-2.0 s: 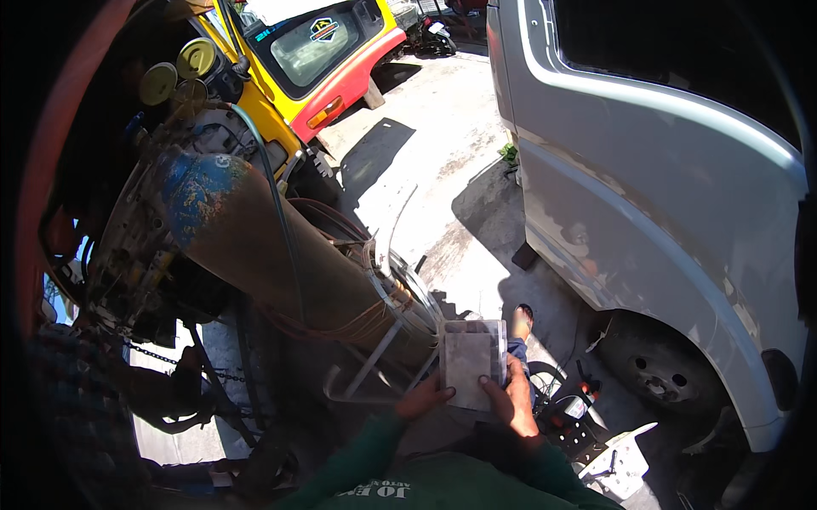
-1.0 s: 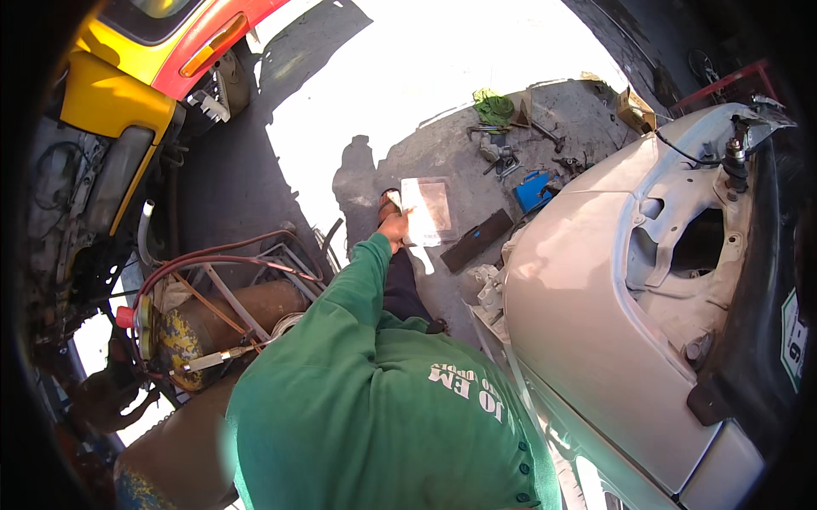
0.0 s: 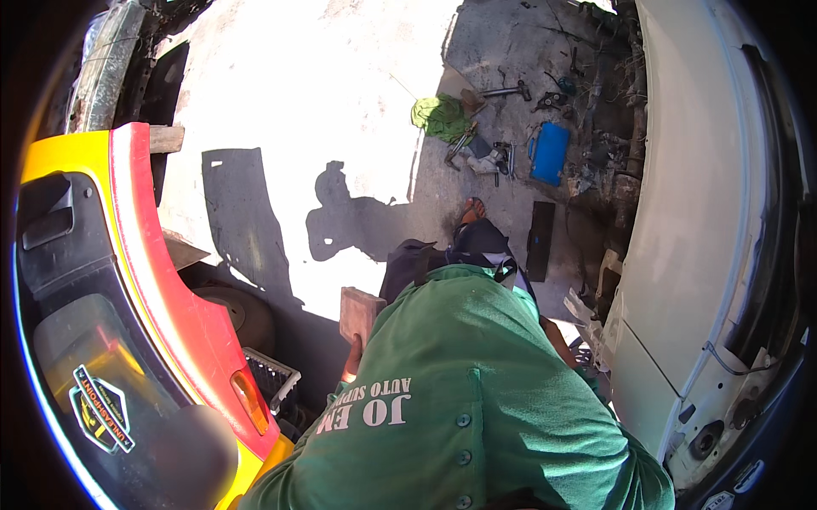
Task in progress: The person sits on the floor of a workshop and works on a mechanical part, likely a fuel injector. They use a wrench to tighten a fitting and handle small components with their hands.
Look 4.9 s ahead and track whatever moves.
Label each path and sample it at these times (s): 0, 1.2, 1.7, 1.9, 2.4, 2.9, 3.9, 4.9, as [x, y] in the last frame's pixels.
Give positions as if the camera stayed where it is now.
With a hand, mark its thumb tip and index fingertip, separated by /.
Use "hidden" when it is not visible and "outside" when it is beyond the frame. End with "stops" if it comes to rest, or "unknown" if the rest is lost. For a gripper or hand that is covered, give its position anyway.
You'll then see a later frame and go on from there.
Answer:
clear plastic compartment box: [360, 316] [304, 123] [317, 134] [322, 147] [367, 78] [418, 122] [484, 190] [544, 173]
left hand: [361, 332]/[386, 332] [284, 131]/[312, 149] [304, 140]/[327, 157] [310, 145]/[332, 161] [345, 75]/[356, 88] [401, 120]/[401, 114] [475, 193]/[473, 188] [542, 162]/[541, 155]
right hand: [522, 335]/[522, 323] [446, 270]/[447, 261] [478, 273]/[470, 261] [495, 281]/[489, 267] [443, 271]/[439, 259] [434, 250]/[439, 234] [502, 242]/[499, 235] [557, 188]/[554, 187]

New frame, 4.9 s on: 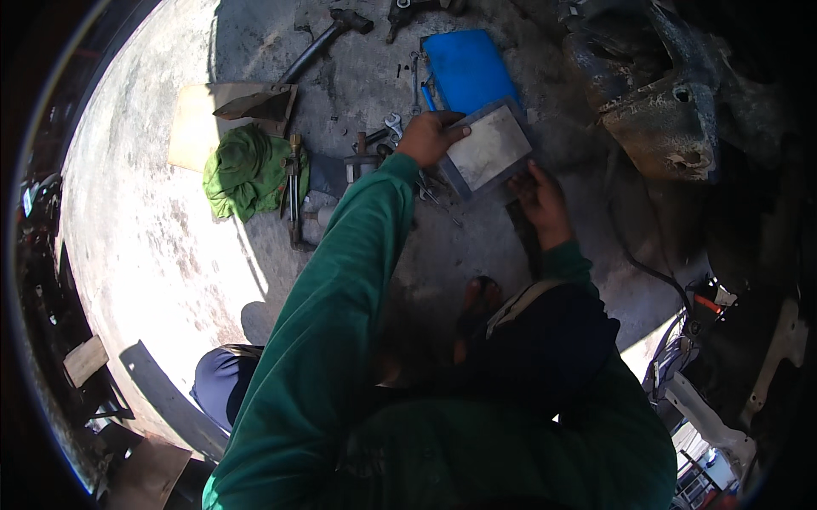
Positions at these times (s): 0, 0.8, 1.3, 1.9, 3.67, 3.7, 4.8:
clear plastic compartment box: [485, 149] [478, 121] [477, 125] [468, 109] stops
left hand: [465, 129]/[454, 117] [448, 135]/[454, 149] [457, 127]/[452, 152] [420, 111]/[410, 98] [378, 62]/[381, 65] [371, 63]/[375, 63] [382, 80]/[376, 79]
right hand: [528, 162]/[519, 163] [500, 164]/[496, 165] [512, 169]/[528, 159] [512, 106]/[513, 89] [475, 158]/[478, 148] [474, 160]/[476, 151] [447, 205]/[445, 195]

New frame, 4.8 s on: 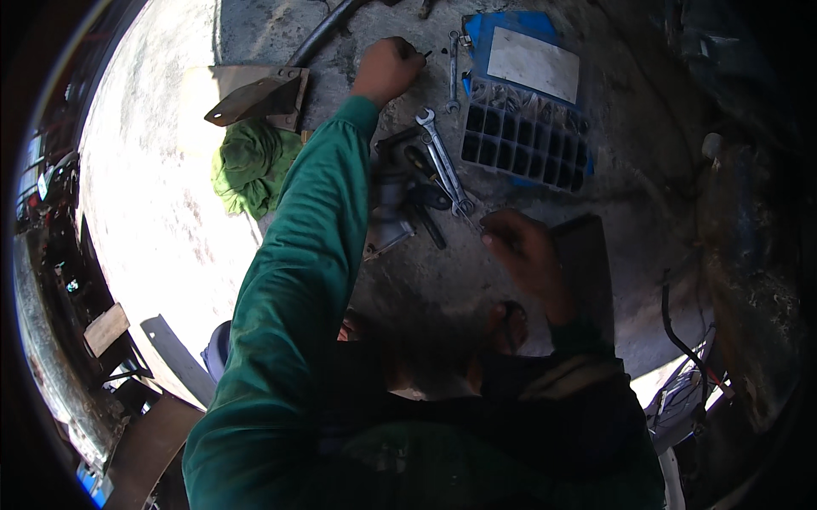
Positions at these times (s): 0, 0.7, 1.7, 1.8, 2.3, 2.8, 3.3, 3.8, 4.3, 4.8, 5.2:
small clear plastic parts bag: hidden hidden hidden hidden hidden [528, 190] [503, 208] [495, 207] [473, 200] [501, 219] [515, 216]
left hand: [420, 64]/[413, 61] [505, 193]/[504, 179] [502, 88]/[507, 81] [502, 88]/[507, 83] [507, 86]/[501, 73] [520, 204]/[511, 186] [492, 236]/[486, 200] [485, 223]/[476, 193] [469, 213]/[459, 182] [492, 241]/[494, 205] [506, 244]/[500, 199]
right hand: [486, 240]/[486, 224] [508, 226]/[503, 219] [554, 213]/[560, 206] [554, 213]/[560, 206] [555, 213]/[560, 206] [542, 210]/[542, 192] [522, 222]/[512, 212] [513, 225]/[508, 214] [521, 233]/[526, 194] [517, 234]/[520, 210] [518, 230]/[517, 220]

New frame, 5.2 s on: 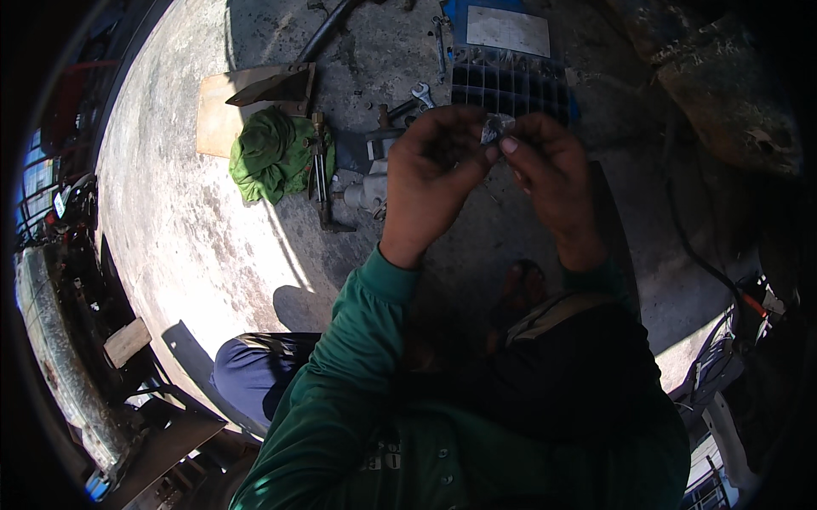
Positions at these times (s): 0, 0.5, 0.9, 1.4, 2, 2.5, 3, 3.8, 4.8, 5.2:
small clear plastic parts bag: [495, 129] [491, 130] [494, 145] [500, 153] [491, 160] [508, 161] [522, 150] [517, 158] [510, 183] [514, 165]
left hand: [491, 152]/[477, 112] [481, 146]/[469, 109] [477, 151]/[473, 119] [489, 153]/[483, 139] [489, 157]/[481, 143] [484, 124]/[477, 116] [512, 162]/[509, 153] [508, 171]/[509, 158] [504, 165]/[503, 169] [501, 149]/[500, 155]
right hand: [502, 144]/[501, 138] [498, 146]/[497, 140] [508, 140]/[505, 135] [507, 152]/[505, 155] [506, 161]/[504, 162] [511, 159]/[511, 164] [522, 156]/[517, 157] [518, 159]/[517, 159] [510, 179]/[508, 175] [515, 164]/[518, 164]

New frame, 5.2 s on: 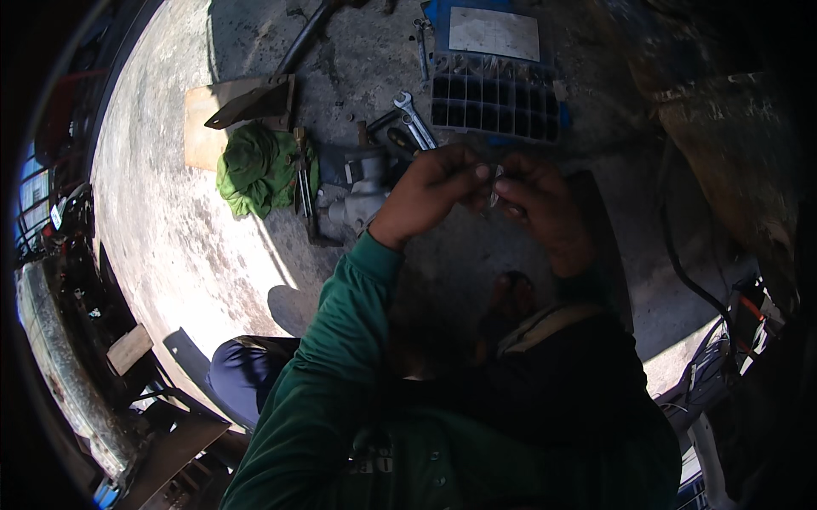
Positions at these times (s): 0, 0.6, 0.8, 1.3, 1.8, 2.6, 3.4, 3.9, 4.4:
small clear plastic parts bag: [495, 186] [502, 165] [505, 140] stops
small clear packet of dark seals: hidden hidden hidden hidden [455, 49] hidden hidden hidden [477, 51]
left hand: [481, 170]/[481, 175] [482, 69]/[466, 65] [483, 70]/[466, 68] [468, 52]/[461, 58] [430, 48]/[438, 54] [481, 59]/[473, 54] [480, 68]/[468, 65] [483, 72]/[474, 63] [452, 51]/[458, 50]
right hand: [497, 184]/[500, 184] [504, 160]/[508, 164] [507, 131]/[512, 134] stops

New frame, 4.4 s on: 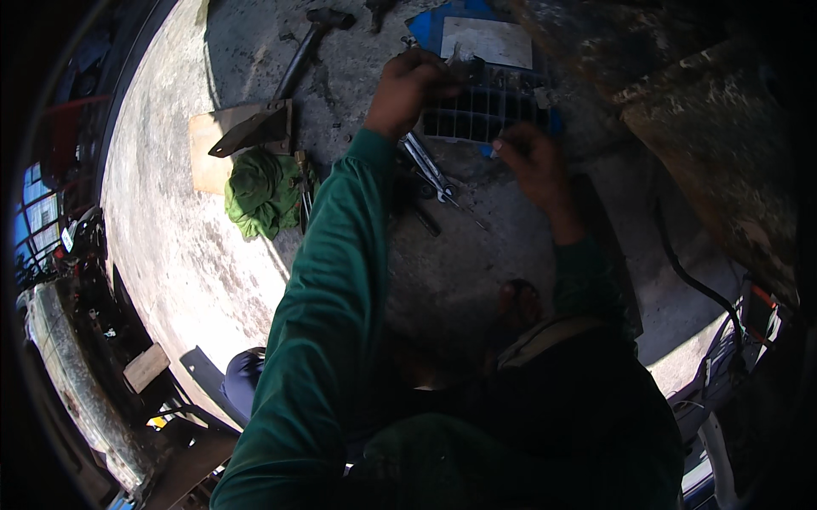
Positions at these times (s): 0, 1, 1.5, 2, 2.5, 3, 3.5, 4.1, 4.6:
small clear plastic parts bag: [494, 150] [496, 148] [415, 165] [203, 244] [315, 172] [298, 172] [307, 178] [310, 170] [309, 182]
left hand: [439, 68]/[445, 66] [479, 86]/[473, 81] [383, 82]/[383, 63] [162, 120]/[195, 110] [304, 176]/[308, 165] [283, 179]/[288, 170] [286, 170]/[292, 169] [292, 167]/[292, 167] [292, 169]/[303, 183]
right hand: [496, 143]/[502, 142] [498, 142]/[503, 141] [331, 178]/[340, 165] [197, 268]/[223, 251] [307, 150]/[314, 152] [301, 171]/[305, 164] [310, 184]/[314, 174] [314, 171]/[322, 165] [313, 167]/[320, 171]

